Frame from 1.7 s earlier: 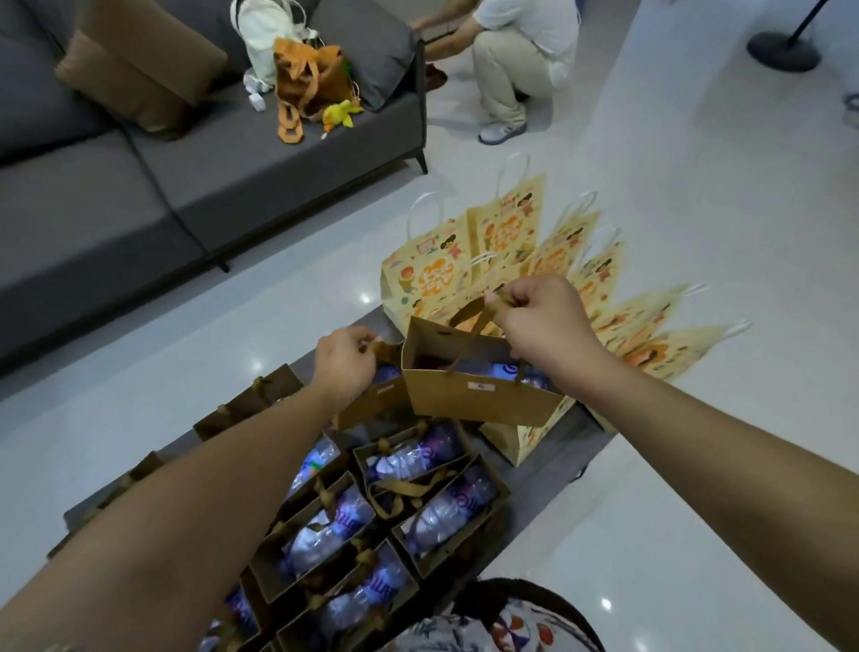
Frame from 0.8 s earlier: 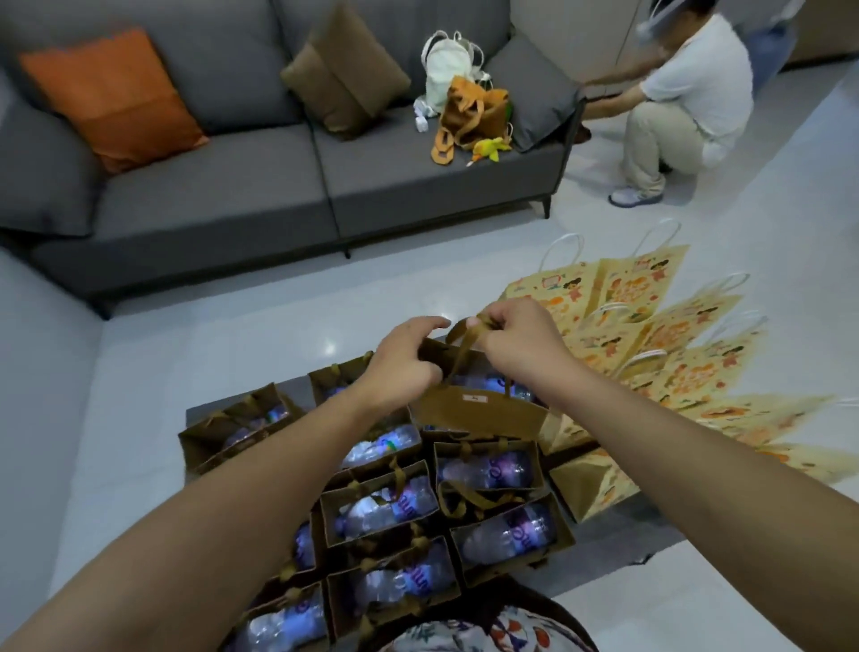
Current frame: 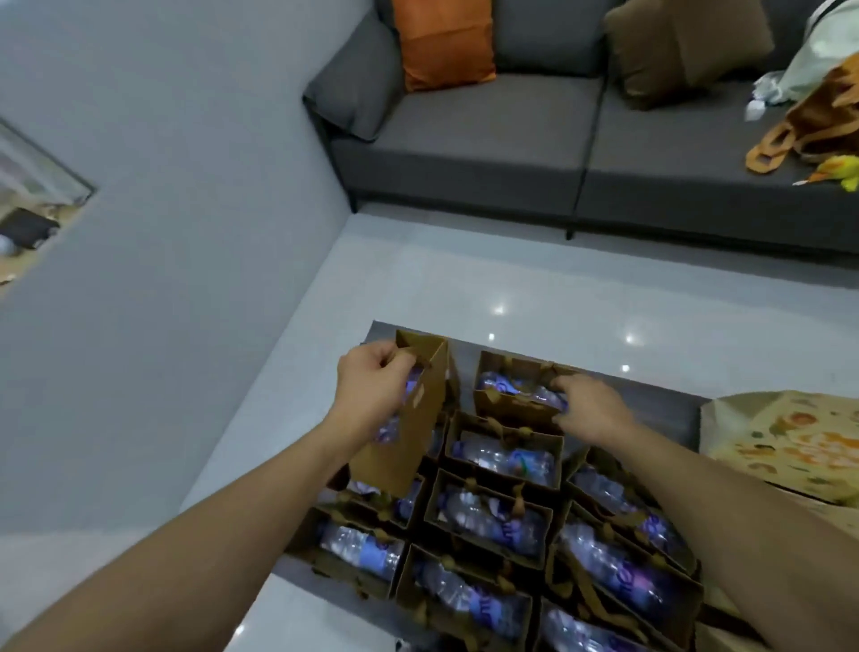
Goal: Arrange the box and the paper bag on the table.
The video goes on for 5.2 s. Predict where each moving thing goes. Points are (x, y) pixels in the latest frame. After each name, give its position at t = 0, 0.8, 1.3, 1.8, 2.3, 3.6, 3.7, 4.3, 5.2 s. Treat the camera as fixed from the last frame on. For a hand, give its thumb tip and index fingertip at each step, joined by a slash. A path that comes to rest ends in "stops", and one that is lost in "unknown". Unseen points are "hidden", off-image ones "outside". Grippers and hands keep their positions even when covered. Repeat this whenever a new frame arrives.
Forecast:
brown paper bag with water bottle: (409, 423) (428, 432) (423, 422) (500, 377) (546, 377) (506, 387) stops
brown paper bag with water bottle: (521, 390) (531, 386) (582, 385) (688, 392) (662, 417) (653, 423) stops
left hand: (407, 355)/(397, 384) (409, 387)/(400, 413) (413, 364)/(400, 386) (527, 301)/(519, 318) (545, 332)/(554, 342) (525, 544)/(532, 523) (530, 573)/(539, 557) outside (583, 625)/(573, 621)
right hand: (555, 416)/(553, 395) (519, 386)/(521, 392) (587, 325)/(580, 340) (739, 302)/(730, 315) (707, 371)/(699, 380) (639, 586)/(648, 560) (655, 644)/(656, 617) outside outside/(705, 643)

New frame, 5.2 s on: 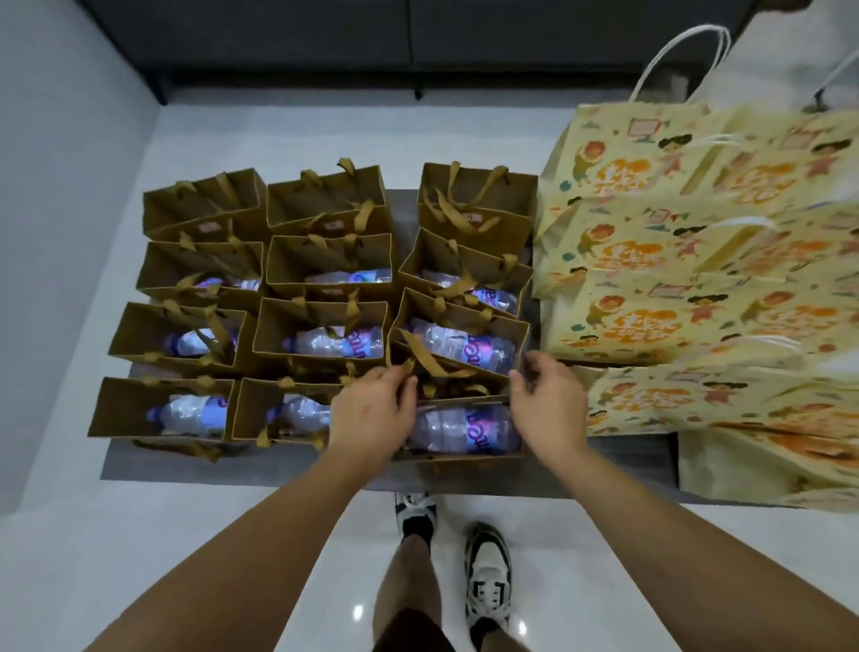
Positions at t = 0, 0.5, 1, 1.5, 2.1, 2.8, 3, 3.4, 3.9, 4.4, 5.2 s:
brown paper bag with water bottle: (466, 274) (466, 274) (466, 274) (466, 274) (462, 278) (467, 277) (465, 283) (461, 291) (463, 286) (464, 275) (468, 280)
left hand: (411, 376)/(407, 382) (395, 310)/(395, 324) (398, 312)/(396, 319) (398, 314)/(396, 322) (396, 279)/(391, 284) (421, 273)/(415, 276) (423, 287)/(410, 287) (423, 268)/(413, 267) (418, 250)/(417, 240) (410, 245)/(409, 247) (365, 219)/(362, 210)
right hand: (515, 368)/(524, 359) (533, 337)/(528, 351) (503, 351)/(501, 315) (475, 348)/(477, 350) (494, 289)/(497, 288) (490, 272)/(483, 282) (479, 285)/(483, 293) (499, 248)/(500, 248) (503, 219)/(507, 212) (516, 236)/(513, 228) (490, 240)/(472, 239)

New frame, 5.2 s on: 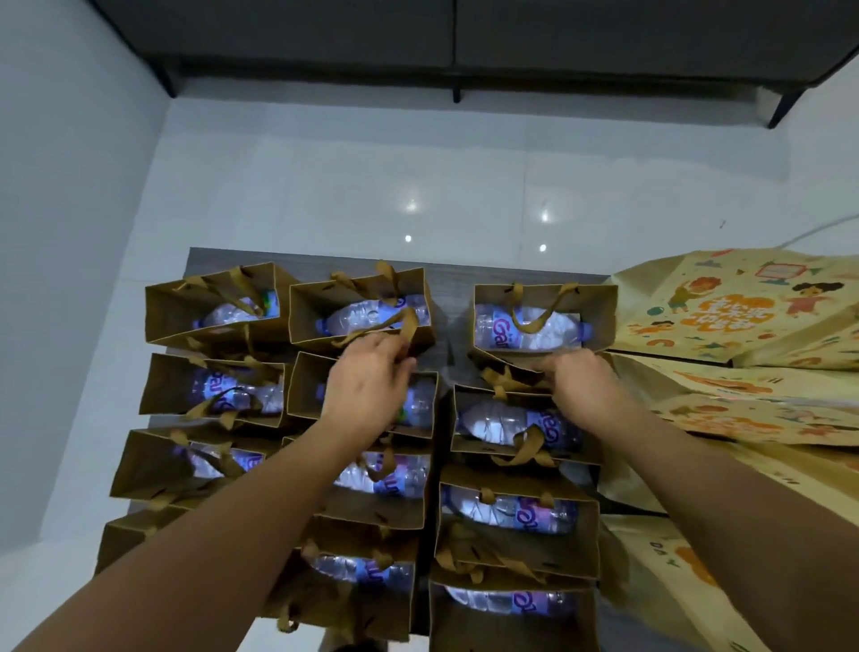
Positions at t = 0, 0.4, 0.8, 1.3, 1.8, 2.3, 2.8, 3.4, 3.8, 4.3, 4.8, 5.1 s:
left hand: (410, 360)/(406, 341) (314, 343)/(321, 340) (318, 313)/(337, 312) (312, 338)/(329, 338) (313, 397)/(317, 392) (299, 466)/(301, 450) (291, 507)/(296, 486) (220, 597)/(226, 575) (119, 610)/(143, 578) (127, 581)/(148, 578) (115, 513)/(137, 494) (133, 481)/(150, 471)
right hand: (558, 379)/(533, 365) (432, 361)/(399, 316) (409, 331)/(411, 336) (410, 358)/(408, 340) (391, 409)/(396, 410) (338, 523)/(347, 501) (356, 516)/(365, 495) (352, 609)/(346, 575) (189, 636)/(183, 595) (203, 581)/(200, 578) (198, 512)/(204, 499) (218, 489)/(213, 479)

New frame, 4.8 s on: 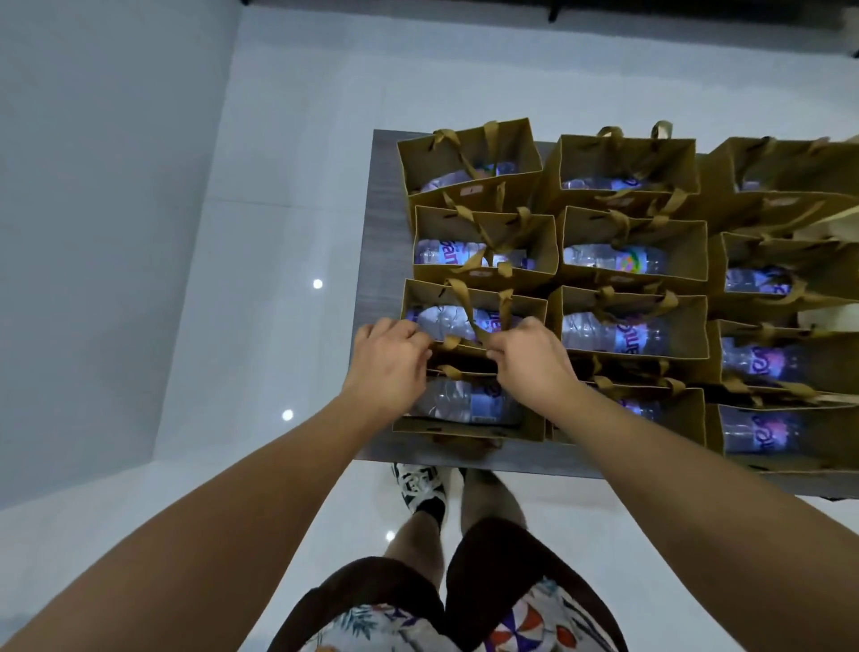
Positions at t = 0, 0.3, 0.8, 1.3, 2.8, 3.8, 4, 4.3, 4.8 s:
brown paper bag with water bottle: (470, 163) (470, 163) (470, 163) (469, 164) (449, 167) stops
left hand: (426, 346)/(429, 336) (439, 316)/(436, 316) (436, 256)/(436, 235) (413, 173)/(406, 179) (719, 118)/(712, 43) unknown
right hand: (492, 351)/(486, 343) (497, 334)/(484, 328) (511, 257)/(504, 264) (535, 141)/(545, 137) (810, 240)/outside unknown

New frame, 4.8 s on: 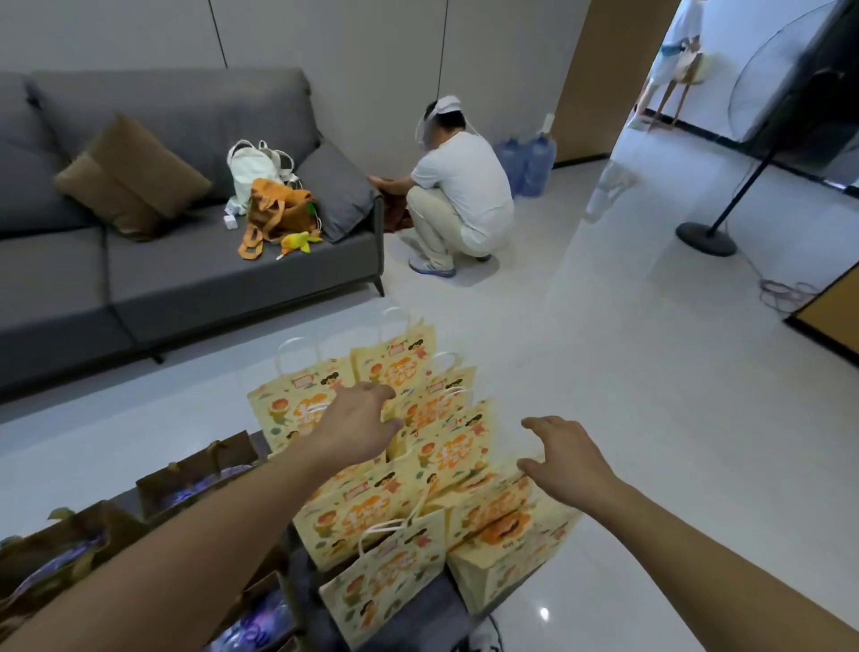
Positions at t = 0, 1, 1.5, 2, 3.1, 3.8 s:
left hand: (402, 415)/(392, 388) (428, 433)/(412, 426) (428, 428)/(412, 420) (419, 401)/(404, 394) (397, 379)/(387, 371) (399, 380)/(388, 372)
right hand: (518, 456)/(524, 415) (470, 400)/(471, 408) (459, 399)/(469, 402) (448, 380)/(441, 376) (440, 344)/(413, 333) (400, 335)/(403, 341)

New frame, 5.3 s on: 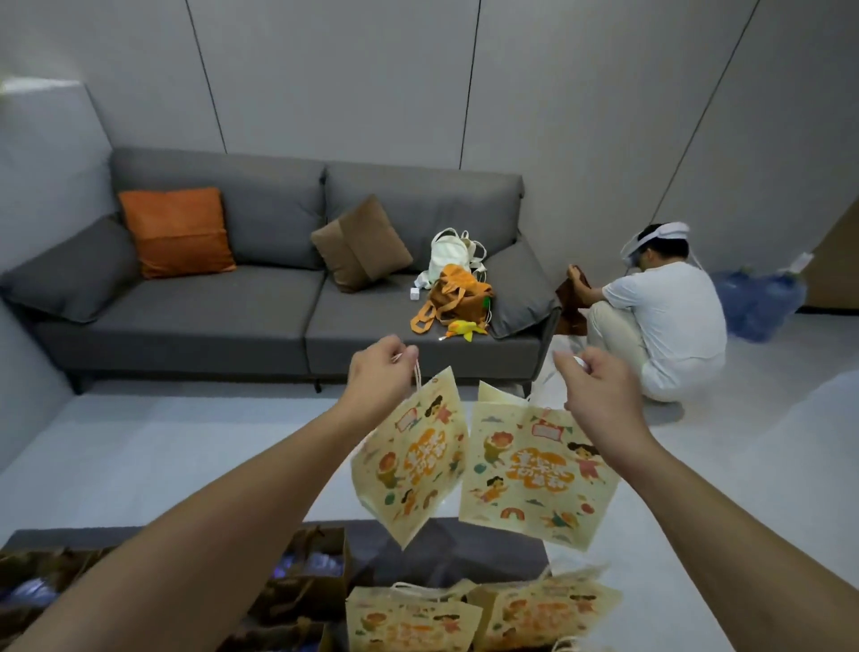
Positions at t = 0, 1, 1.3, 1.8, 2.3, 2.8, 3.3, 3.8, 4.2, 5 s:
yellow cartoon-print paper bag: (540, 470) (406, 537) (408, 550) (399, 536) (415, 538) stops
yellow cartoon-print paper bag: (413, 457) (260, 484) (273, 501) (272, 527) (252, 580) (232, 635) outside outside outside outside
yellow cartoon-print paper bag: outside outside outside outside outside outside outside (568, 645) (641, 640) outside
left hand: (411, 344)/(410, 366) (240, 333)/(230, 364) (248, 376)/(239, 405) (250, 410)/(241, 441) (222, 451)/(213, 486) (183, 517)/(180, 547) (188, 560)/(175, 603) (333, 583)/(312, 627) (427, 607)/outside outside
right hand: (561, 345)/(577, 381) (397, 479)/(417, 495) (394, 511)/(411, 522) (412, 526)/(420, 515) (410, 596)/(416, 605) outside (423, 578)/(475, 620) (554, 442)/(585, 476) (644, 436)/(672, 474) (656, 486)/(712, 556)

